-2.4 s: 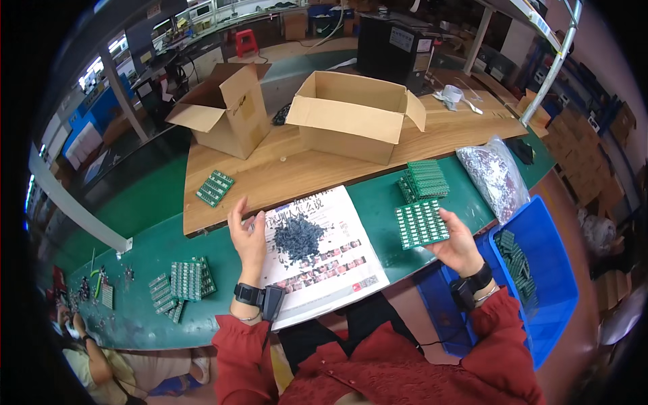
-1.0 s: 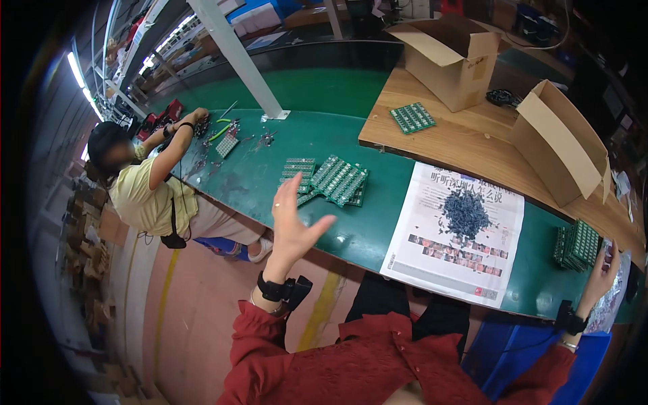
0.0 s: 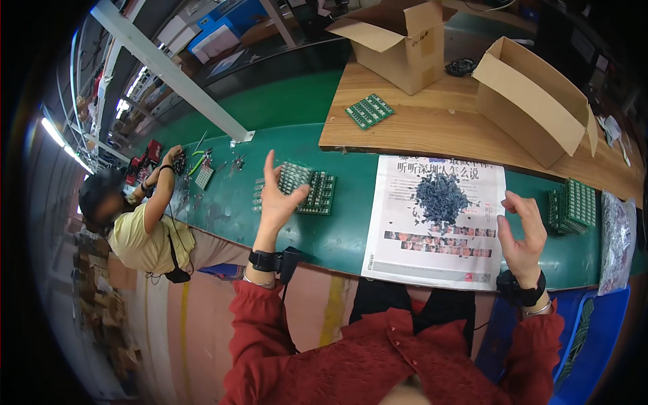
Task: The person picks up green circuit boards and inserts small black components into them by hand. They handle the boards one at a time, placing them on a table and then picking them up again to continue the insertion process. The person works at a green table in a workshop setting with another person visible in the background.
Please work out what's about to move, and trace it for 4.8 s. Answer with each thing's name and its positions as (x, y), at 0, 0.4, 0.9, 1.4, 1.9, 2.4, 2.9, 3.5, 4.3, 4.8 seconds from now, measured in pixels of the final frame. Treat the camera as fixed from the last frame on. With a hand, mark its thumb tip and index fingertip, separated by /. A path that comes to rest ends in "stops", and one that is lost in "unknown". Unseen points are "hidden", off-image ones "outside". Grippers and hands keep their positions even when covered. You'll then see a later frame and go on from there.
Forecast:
green circuit board: (295, 179) (295, 183) (305, 181) (283, 179) (453, 173) (452, 191) (456, 190) (460, 187) (461, 183) (465, 180)
left hand: (306, 188)/(270, 152) (305, 197)/(282, 154) (311, 198)/(295, 153) (300, 194)/(264, 149) (461, 205)/(433, 140) (435, 161)/(430, 169) (437, 166)/(432, 172) (443, 170)/(435, 176) (443, 174)/(437, 177) (446, 175)/(438, 179)
right hand: (504, 219)/(508, 195) (485, 214)/(486, 189) (353, 212)/(334, 165) (350, 216)/(334, 168) (462, 194)/(449, 146) (467, 188)/(445, 160) (474, 180)/(449, 160) (476, 176)/(457, 151) (481, 170)/(469, 144) (489, 166)/(469, 144)

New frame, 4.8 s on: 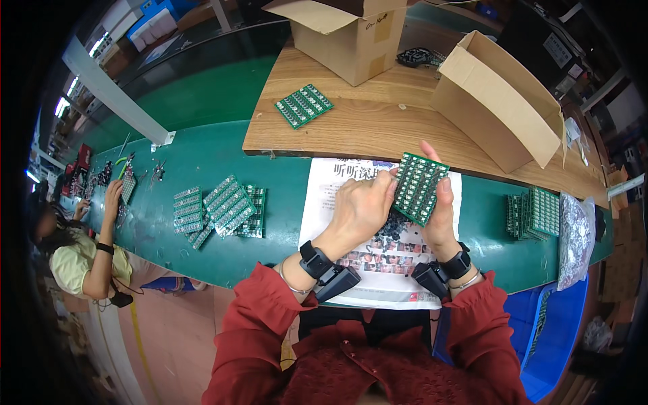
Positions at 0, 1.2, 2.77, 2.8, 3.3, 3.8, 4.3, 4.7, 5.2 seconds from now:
green circuit board: (418, 188) (422, 187) (409, 201) (409, 201) (416, 196) (405, 205) (399, 209) (408, 205) (410, 199)
left hand: (395, 182)/(385, 186) (393, 188)/(387, 189) (394, 191)/(388, 191) (394, 191)/(388, 191) (395, 193)/(392, 190) (392, 186)/(386, 189) (386, 183)/(382, 184) (383, 181)/(380, 186) (400, 196)/(394, 195)
right hand: (450, 177)/(423, 146) (455, 175)/(425, 144) (430, 197)/(406, 155) (429, 198)/(406, 155) (437, 188)/(413, 150) (423, 205)/(398, 160) (414, 219)/(387, 166) (437, 197)/(390, 162) (436, 198)/(396, 159)

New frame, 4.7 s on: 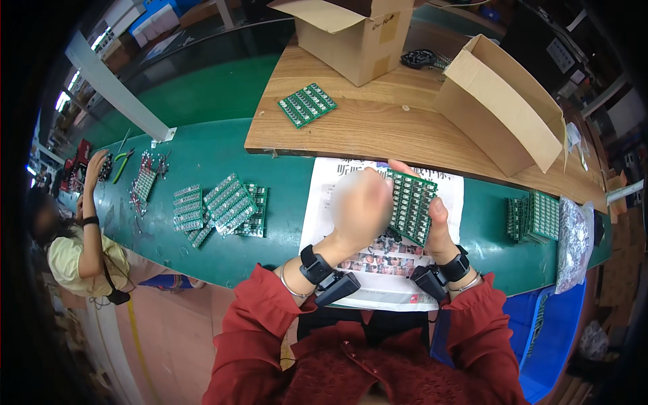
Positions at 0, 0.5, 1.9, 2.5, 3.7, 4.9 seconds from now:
green circuit board: (411, 207) (412, 201) (410, 202) (422, 196) stops
left hand: (386, 183)/(382, 187) (402, 198)/(397, 196) (409, 203)/(403, 202) (411, 206)/(403, 203) (414, 214)/(409, 211) (410, 218)/(405, 215)
right hand: (440, 199)/(393, 164) (439, 201)/(398, 161) (430, 200)/(400, 161) (447, 186)/(408, 155) (453, 183)/(416, 152) (444, 194)/(417, 153)

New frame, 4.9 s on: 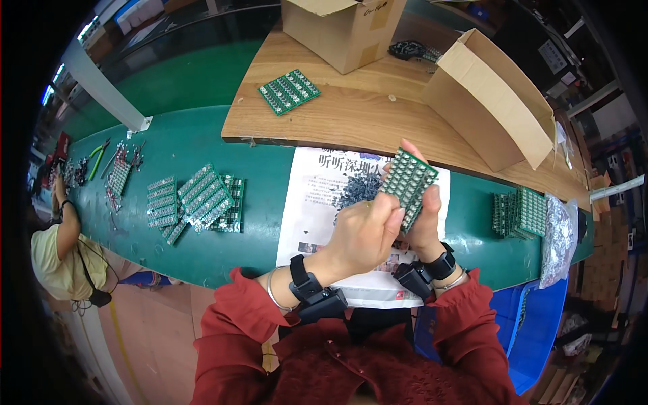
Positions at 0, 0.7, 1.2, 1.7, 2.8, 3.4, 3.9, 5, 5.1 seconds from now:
green circuit board: (407, 188) (401, 195) (395, 201) (398, 197) (366, 197) (360, 191) (371, 197) (345, 190) (341, 187)
left hand: (398, 212)/(393, 209) (392, 201)/(390, 201) (387, 198)/(384, 196) (392, 203)/(387, 202) (341, 187)/(366, 160) (332, 176)/(361, 152) (361, 194)/(368, 160) (308, 163)/(346, 149) (302, 160)/(344, 147)
right hand: (435, 188)/(405, 144) (430, 198)/(396, 150) (422, 194)/(379, 158) (425, 198)/(388, 152) (392, 181)/(403, 152) (387, 184)/(391, 158) (381, 183)/(383, 161) (381, 185)/(383, 164) (376, 188)/(379, 163)

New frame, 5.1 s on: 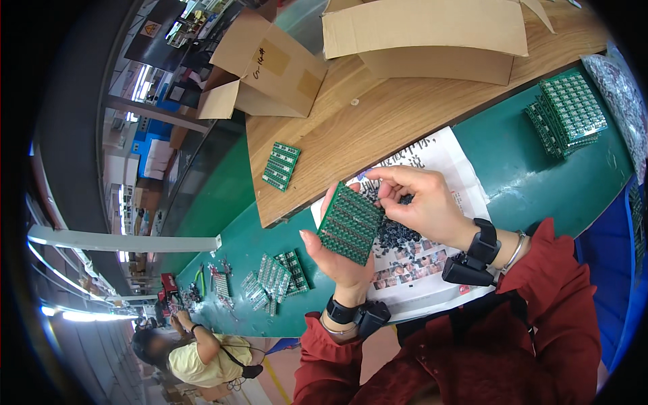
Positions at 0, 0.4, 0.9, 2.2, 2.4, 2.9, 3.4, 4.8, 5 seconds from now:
green circuit board: (350, 224) (351, 223) (343, 224) (353, 227) (355, 228) (351, 226) (363, 229) (376, 228) (378, 227)
left hand: (294, 233)/(339, 184) (295, 235)/(334, 183) (283, 236)/(329, 183) (297, 243)/(335, 186) (303, 250)/(334, 188) (298, 245)/(329, 189) (321, 253)/(346, 189) (344, 251)/(358, 186) (363, 257)/(359, 188)
right hand: (386, 201)/(370, 180) (387, 201)/(370, 179) (384, 205)/(369, 183) (384, 211)/(367, 184) (385, 211)/(367, 189) (385, 211)/(368, 188) (384, 205)/(369, 184) (382, 195)/(374, 161) (384, 196)/(374, 164)

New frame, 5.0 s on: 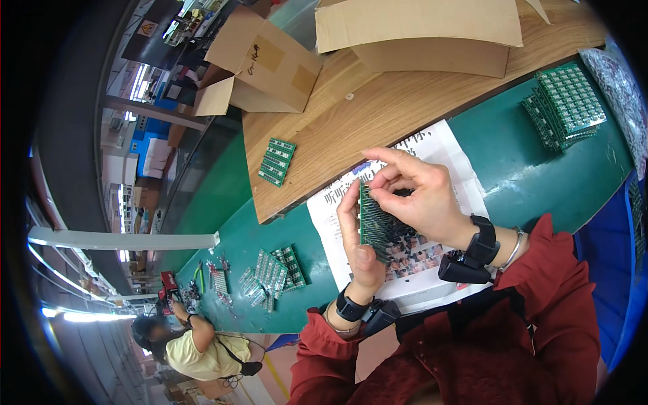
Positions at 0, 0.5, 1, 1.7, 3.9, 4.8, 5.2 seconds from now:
green circuit board: (373, 222) (362, 219) (369, 219) (368, 221) (341, 216) (352, 220) (346, 218)
left hand: (357, 252)/(354, 182) (308, 233)/(347, 176) (339, 243)/(357, 178) (327, 243)/(350, 178) (287, 233)/(321, 181) (305, 244)/(326, 183) (302, 240)/(323, 181)
right hand: (378, 190)/(368, 158) (377, 194)/(362, 163) (376, 197)/(359, 164) (377, 196)/(360, 171) (375, 208)/(355, 176) (374, 210)/(356, 186) (376, 209)/(360, 186)

